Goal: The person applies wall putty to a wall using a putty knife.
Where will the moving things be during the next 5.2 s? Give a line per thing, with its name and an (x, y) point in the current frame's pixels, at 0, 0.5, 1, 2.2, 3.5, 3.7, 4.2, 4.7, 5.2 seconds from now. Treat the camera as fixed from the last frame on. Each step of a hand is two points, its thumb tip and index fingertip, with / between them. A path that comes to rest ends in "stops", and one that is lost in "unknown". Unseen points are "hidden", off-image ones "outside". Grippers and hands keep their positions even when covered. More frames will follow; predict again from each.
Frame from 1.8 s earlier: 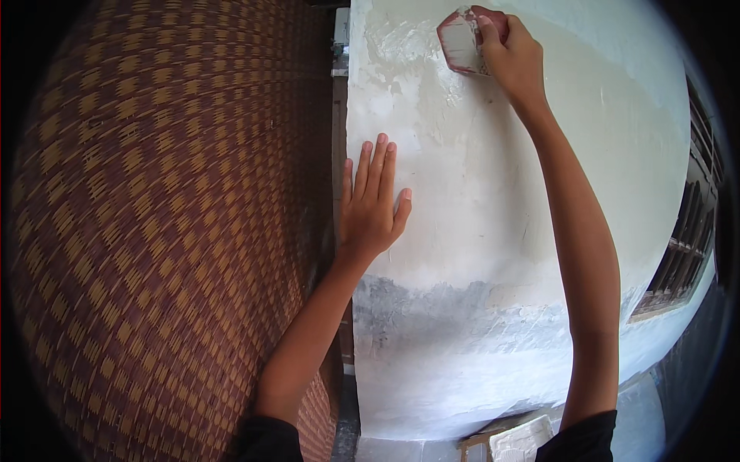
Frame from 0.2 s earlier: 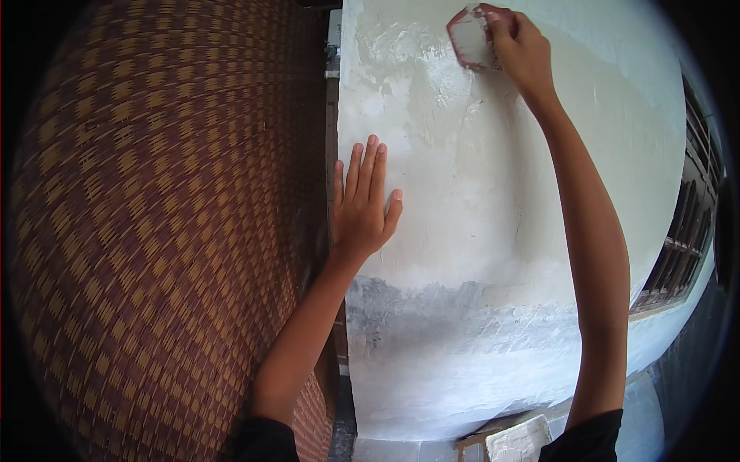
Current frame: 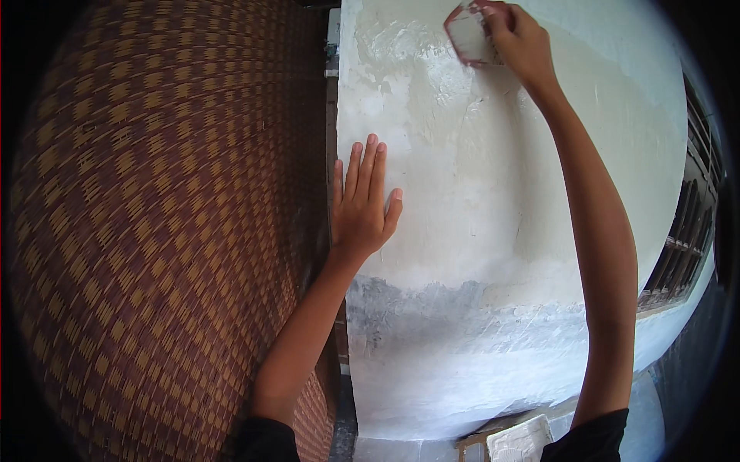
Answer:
red plastic putty scraper: (476, 32) (472, 30) (446, 28) (483, 50) (417, 53) (542, 71) (405, 59) (607, 138) (578, 227)
right hand: (492, 5)/(490, 6) (490, 7)/(487, 9) (465, 6)/(466, 6) (494, 31)/(503, 32) (428, 32)/(443, 28) (560, 63)/(566, 66) (410, 44)/(426, 37) (624, 135)/(621, 140) (598, 216)/(586, 212)

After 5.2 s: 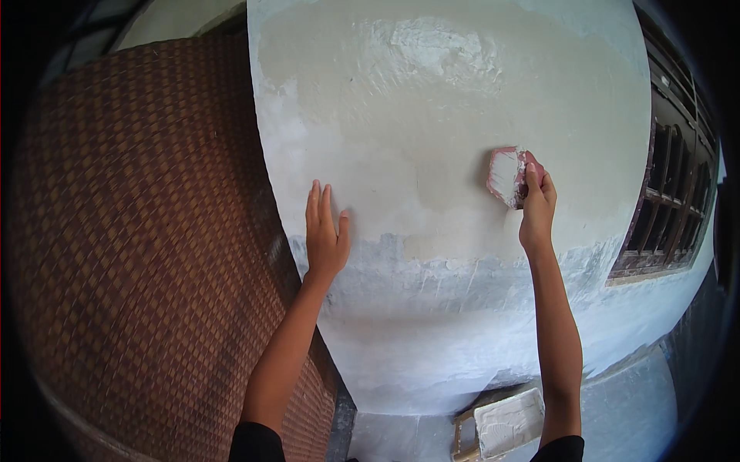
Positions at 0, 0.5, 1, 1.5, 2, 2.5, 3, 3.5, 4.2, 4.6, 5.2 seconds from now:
red plastic putty scraper: (512, 177) (505, 287) (511, 397) (504, 428) (484, 433) (489, 455) (488, 445) (500, 442) (513, 432) (511, 433) (513, 424)
left hand: (343, 212)/(325, 184) (391, 308)/(394, 293) (440, 412)/(441, 404) (475, 454)/(470, 448) (470, 449)/(471, 442) (470, 449)/(472, 443) (472, 447)/(474, 441) (472, 447)/(473, 440) (473, 448)/(470, 442) stops
right hand: (531, 162)/(522, 161) (520, 285)/(512, 277) (519, 392)/(517, 389) (507, 426)/(505, 423) (491, 433)/(486, 431) (499, 453)/(493, 452) (491, 442)/(487, 441) (499, 438)/(496, 438) (513, 425)/(509, 426) (514, 428)/(512, 429) (517, 420)/(514, 421)

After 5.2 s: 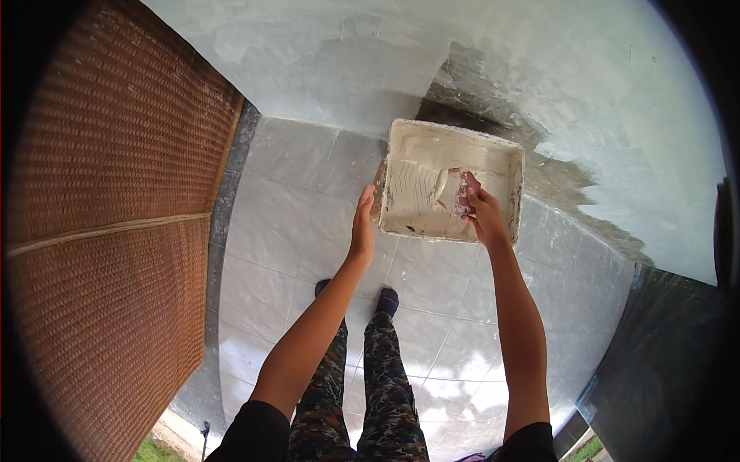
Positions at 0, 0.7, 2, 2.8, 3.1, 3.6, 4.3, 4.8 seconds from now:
red plastic putty scraper: (459, 193) (585, 96) hidden hidden hidden hidden hidden hidden
left hand: (366, 198)/(369, 184) outside unknown
right hand: (467, 190)/(461, 188) (601, 122)/(590, 92) unknown

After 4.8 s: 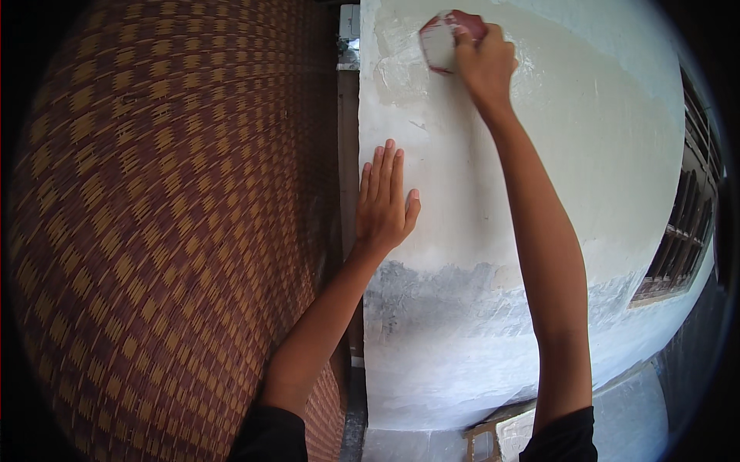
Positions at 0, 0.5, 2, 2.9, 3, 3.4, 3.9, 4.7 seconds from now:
red plastic putty scraper: (451, 40) (467, 47) (502, 76) (432, 24) (408, 32) (418, 57) (436, 56) (461, 62)
right hand: (459, 29)/(476, 27) (477, 36)/(488, 38) (509, 67)/(517, 71) (429, 11)/(443, 7) (418, 19)/(427, 15) (430, 36)/(444, 29) (448, 49)/(461, 43) (465, 54)/(475, 51)

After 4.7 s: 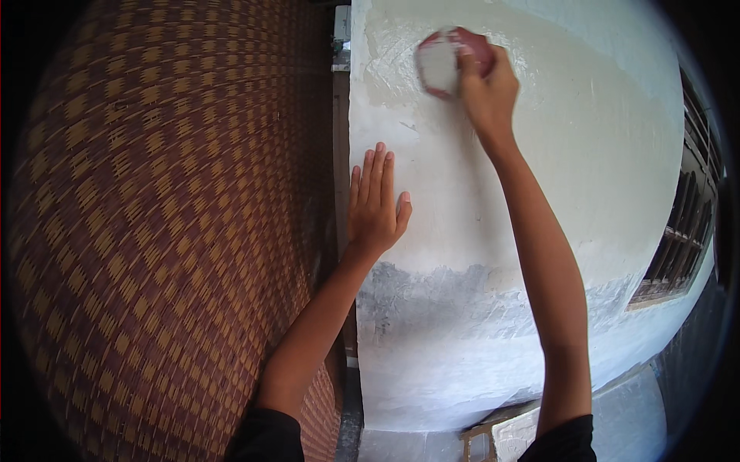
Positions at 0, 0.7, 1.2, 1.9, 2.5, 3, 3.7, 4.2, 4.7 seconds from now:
red plastic putty scraper: (452, 62) (423, 50) (493, 32) (436, 61) (479, 68) (466, 48) (532, 58) (544, 69) (546, 72)
right hand: (456, 55)/(466, 51) (422, 43)/(436, 35) (504, 21)/(515, 29) (448, 50)/(456, 42) (490, 57)/(501, 54) (476, 38)/(490, 36) (547, 50)/(548, 56) (554, 60)/(559, 65) (560, 69)/(565, 76)

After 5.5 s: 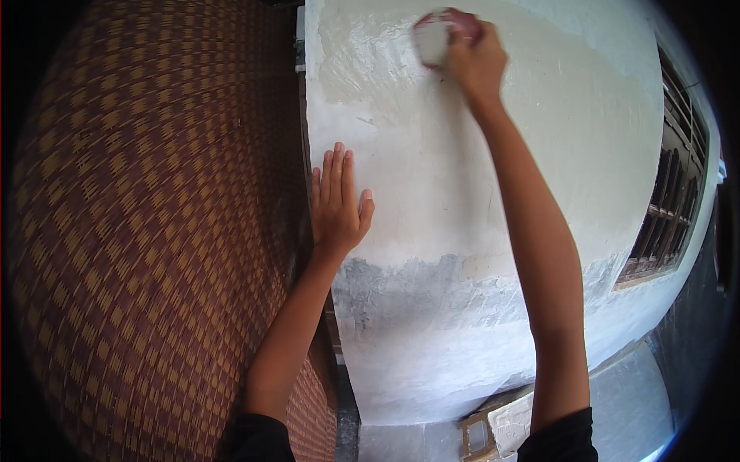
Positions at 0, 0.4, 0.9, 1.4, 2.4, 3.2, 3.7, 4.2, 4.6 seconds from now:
red plastic putty scraper: (445, 38) (415, 59) (428, 66) (439, 67) (467, 67) (512, 45) (400, 55) (339, 57) (462, 25)
right hand: (456, 26)/(471, 22) (420, 46)/(429, 33) (432, 53)/(444, 42) (439, 58)/(450, 47) (475, 57)/(490, 52) (523, 34)/(529, 41) (405, 42)/(422, 30) (339, 48)/(347, 30) (481, 10)/(483, 8)

